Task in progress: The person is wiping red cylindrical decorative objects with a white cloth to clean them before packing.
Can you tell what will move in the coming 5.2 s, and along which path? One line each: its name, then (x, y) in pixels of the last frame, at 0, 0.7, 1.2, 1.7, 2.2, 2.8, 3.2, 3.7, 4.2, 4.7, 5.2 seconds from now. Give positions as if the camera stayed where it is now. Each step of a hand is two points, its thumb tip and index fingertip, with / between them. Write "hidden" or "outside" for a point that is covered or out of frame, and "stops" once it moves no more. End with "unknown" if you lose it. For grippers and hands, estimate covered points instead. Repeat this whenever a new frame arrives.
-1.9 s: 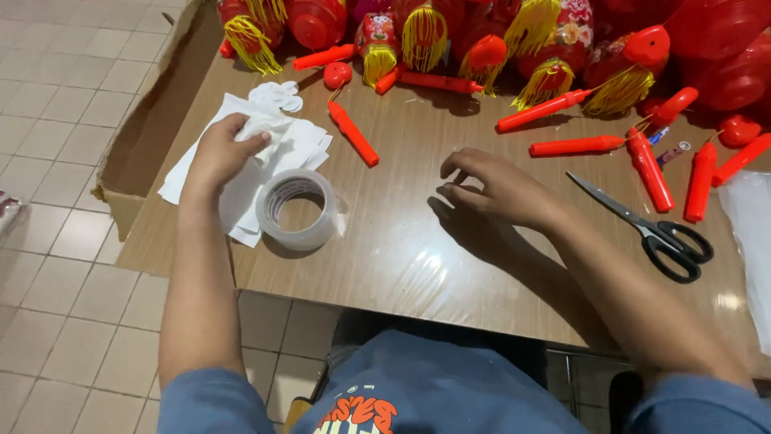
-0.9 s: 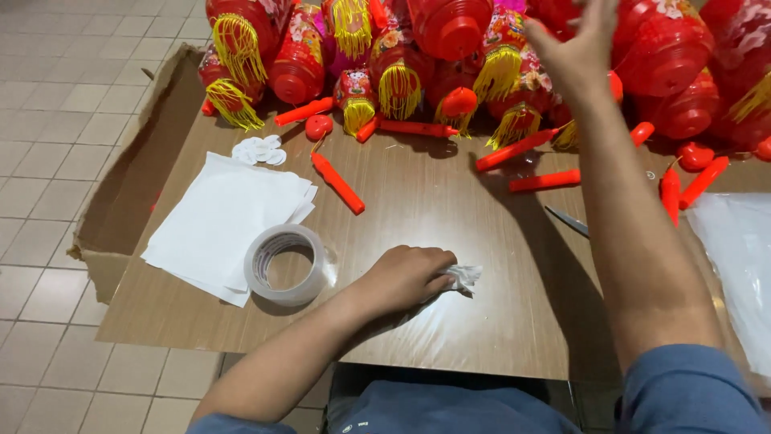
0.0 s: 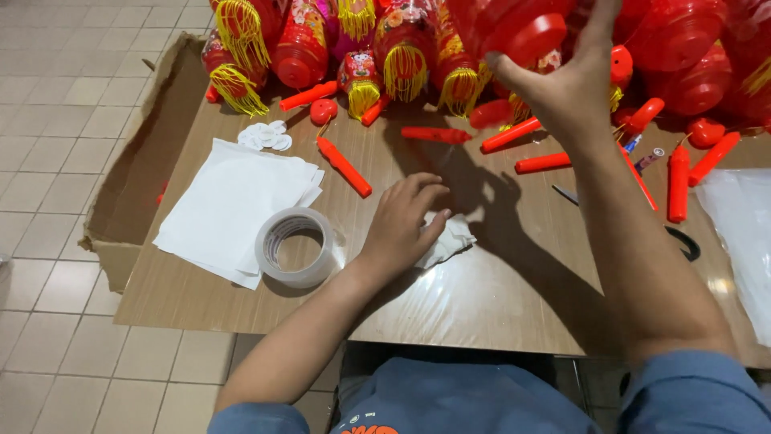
white wiping cloth: (448, 239) (445, 244) (445, 244) (430, 266) (527, 153) (521, 155) (490, 173) (515, 152) (527, 139) (499, 169) (469, 202)
red floral lantern with handle: (512, 24) (486, 104) (416, 119) (414, 119) (461, 156) (441, 151) (453, 163) (481, 183) (481, 193) (477, 194) (473, 193)
left hand: (447, 213)/(446, 193) (479, 181)/(430, 134) (403, 126)/(402, 130) (403, 121)/(382, 121) (445, 139)/(445, 147) (394, 132)/(438, 145) (428, 144)/(450, 155) (473, 182)/(448, 160) (480, 186)/(450, 154) (477, 206)/(449, 150) (465, 195)/(444, 146)
right hand: (491, 49)/outside (525, 166)/(553, 111) (474, 198)/(507, 150) (448, 268)/(429, 259) (537, 168)/(546, 155) (526, 172)/(522, 166) (499, 193)/(494, 182) (523, 173)/(513, 160) (535, 160)/(529, 145) (501, 185)/(493, 174) (469, 227)/(465, 211)

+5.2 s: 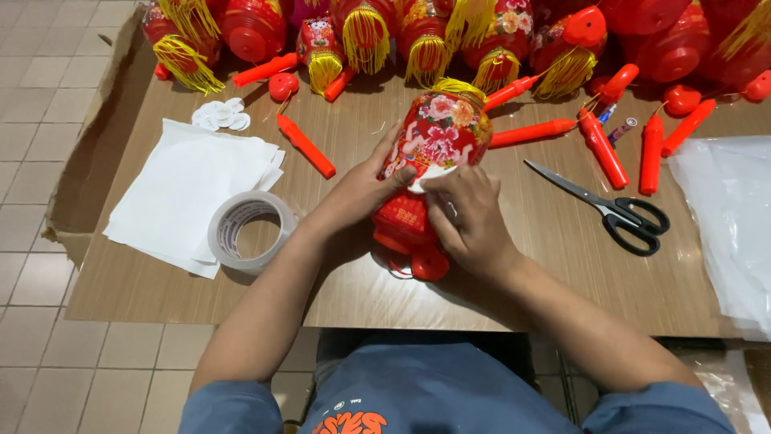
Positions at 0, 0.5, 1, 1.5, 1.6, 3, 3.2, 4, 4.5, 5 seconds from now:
white wiping cloth: (430, 178) (499, 137) (506, 161) (490, 182) (475, 184) (432, 192) (431, 186) (458, 182) (425, 183) (449, 191)
red floral lantern with handle: (431, 169) (442, 183) (446, 173) (445, 152) (428, 137) (402, 125) (393, 125) (405, 124) (415, 129) (400, 120)
left hand: (422, 171)/(405, 119) (440, 215)/(428, 129) (442, 194)/(416, 118) (437, 178)/(404, 103) (428, 154)/(391, 103) (356, 104)/(406, 117) (342, 110)/(394, 118) (353, 113)/(400, 120) (384, 118)/(384, 122) (342, 118)/(396, 120)
right hand: (430, 205)/(425, 189) (509, 144)/(504, 135) (514, 128)/(514, 127) (489, 142)/(479, 137) (477, 151)/(477, 146) (433, 215)/(426, 189) (432, 209)/(427, 180) (462, 171)/(460, 159) (429, 203)/(416, 193) (458, 181)/(451, 168)

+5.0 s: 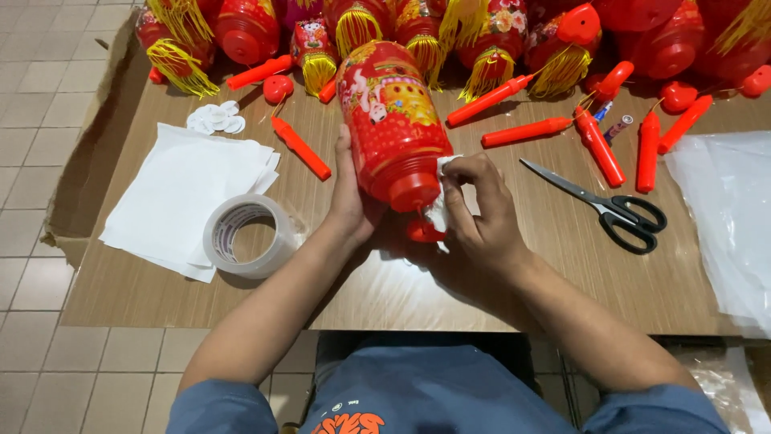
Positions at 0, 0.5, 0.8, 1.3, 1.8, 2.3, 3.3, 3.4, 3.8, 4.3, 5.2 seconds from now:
white wiping cloth: (442, 193) (429, 179) (454, 165) (506, 121) (482, 127) (456, 142) (463, 133) (436, 163) (421, 162) (428, 144) (419, 180)
red floral lantern with handle: (393, 122) (402, 126) (403, 127) (449, 175) (427, 178) (416, 183) (416, 195) (416, 189) (418, 163) (432, 152) (430, 157)
left hand: (334, 121)/(389, 122) (372, 124)/(374, 128) (373, 127)/(380, 110) (432, 183)/(424, 136) (417, 185)/(403, 124) (415, 160)/(395, 133) (399, 168)/(406, 161) (402, 158)/(409, 155) (403, 176)/(405, 148) (427, 219)/(404, 127) (418, 196)/(395, 142)
right hand: (452, 183)/(444, 170) (433, 202)/(420, 189) (462, 181)/(453, 173) (511, 144)/(505, 131) (483, 149)/(477, 137) (463, 154)/(457, 142) (469, 151)/(465, 141) (438, 187)/(435, 177) (434, 184)/(425, 170) (433, 169)/(425, 154) (421, 205)/(412, 192)

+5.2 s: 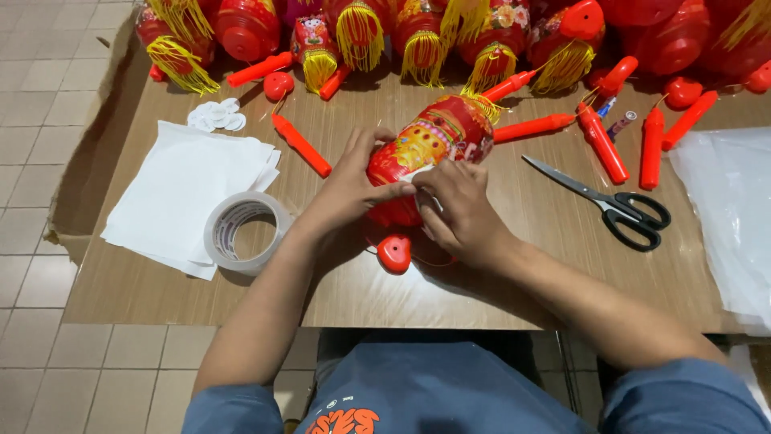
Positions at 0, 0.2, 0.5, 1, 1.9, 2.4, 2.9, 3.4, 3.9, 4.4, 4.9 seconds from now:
white wiping cloth: (418, 177) (458, 128) (420, 176) (410, 189) (461, 137) (473, 126) (463, 137) (424, 169) (408, 183) (419, 176) (413, 178)
red floral lantern with handle: (429, 154) (425, 157) (426, 152) (433, 158) (419, 142) (424, 143) (425, 147) (432, 149) (431, 146) (428, 141) (420, 136)
left hand: (417, 193)/(394, 139) (417, 191)/(394, 140) (410, 179)/(391, 131) (395, 160)/(398, 132) (407, 188)/(394, 151) (422, 205)/(394, 141) (417, 192)/(398, 132) (400, 164)/(396, 126) (395, 156)/(395, 123) (373, 152)/(404, 123) (403, 158)/(383, 129)
right hand: (420, 202)/(411, 189) (464, 146)/(462, 135) (420, 202)/(412, 186) (413, 214)/(406, 197) (458, 147)/(456, 135) (477, 129)/(475, 116) (467, 136)/(466, 124) (431, 185)/(422, 171) (413, 201)/(403, 188) (423, 192)/(414, 180) (418, 196)/(405, 182)

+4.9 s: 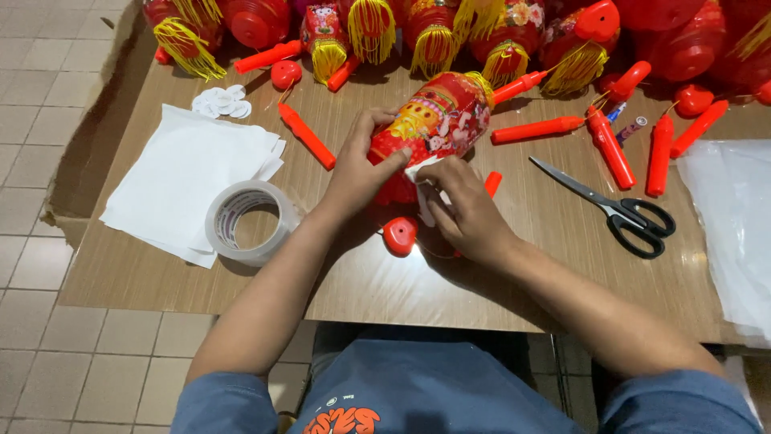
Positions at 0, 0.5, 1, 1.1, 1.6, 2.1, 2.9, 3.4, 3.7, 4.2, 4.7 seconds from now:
white wiping cloth: (422, 175) (450, 147) (460, 136) (419, 174) (447, 148) (484, 124) (430, 172) (441, 170) (520, 103) (469, 141) (453, 153)
red floral lantern with handle: (430, 133) (439, 132) (436, 139) (434, 134) (434, 140) (443, 139) (431, 117) (426, 104) (435, 108) (431, 122) (433, 136)
left hand: (412, 154)/(394, 124) (435, 174)/(401, 111) (425, 162)/(398, 121) (419, 154)/(395, 121) (409, 133)/(400, 127) (384, 115)/(407, 135) (365, 119)/(410, 143) (359, 115)/(408, 139) (362, 117)/(409, 142) (374, 123)/(403, 136) (370, 134)/(384, 135)
right hand: (425, 193)/(413, 178) (459, 163)/(449, 150) (464, 156)/(457, 142) (428, 201)/(415, 184) (452, 172)/(446, 160) (478, 147)/(475, 137) (421, 208)/(412, 185) (433, 191)/(428, 180) (519, 124)/(517, 111) (471, 159)/(469, 153) (455, 173)/(452, 167)

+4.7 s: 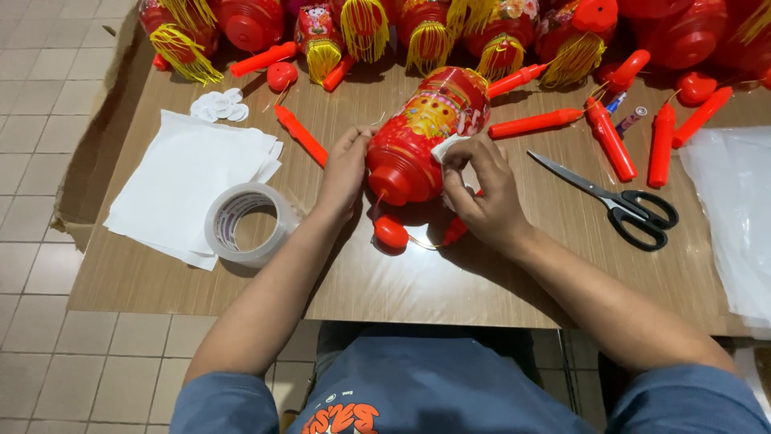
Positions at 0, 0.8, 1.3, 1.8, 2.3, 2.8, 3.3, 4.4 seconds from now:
white wiping cloth: (447, 149) (470, 123) (461, 127) (472, 121) (428, 161) (420, 174) (446, 147) (483, 117)
left hand: (366, 134)/(380, 134) (402, 135)/(402, 132) (377, 142)/(393, 130) (424, 177)/(398, 128) (403, 147)/(401, 112) (394, 138)/(403, 123) (386, 132)/(400, 124) (377, 123)/(403, 121)
right hand: (450, 170)/(446, 164) (472, 138)/(471, 129) (460, 148)/(458, 136) (475, 132)/(473, 126) (434, 180)/(430, 167) (424, 195)/(421, 187) (450, 166)/(450, 157) (482, 138)/(483, 129)

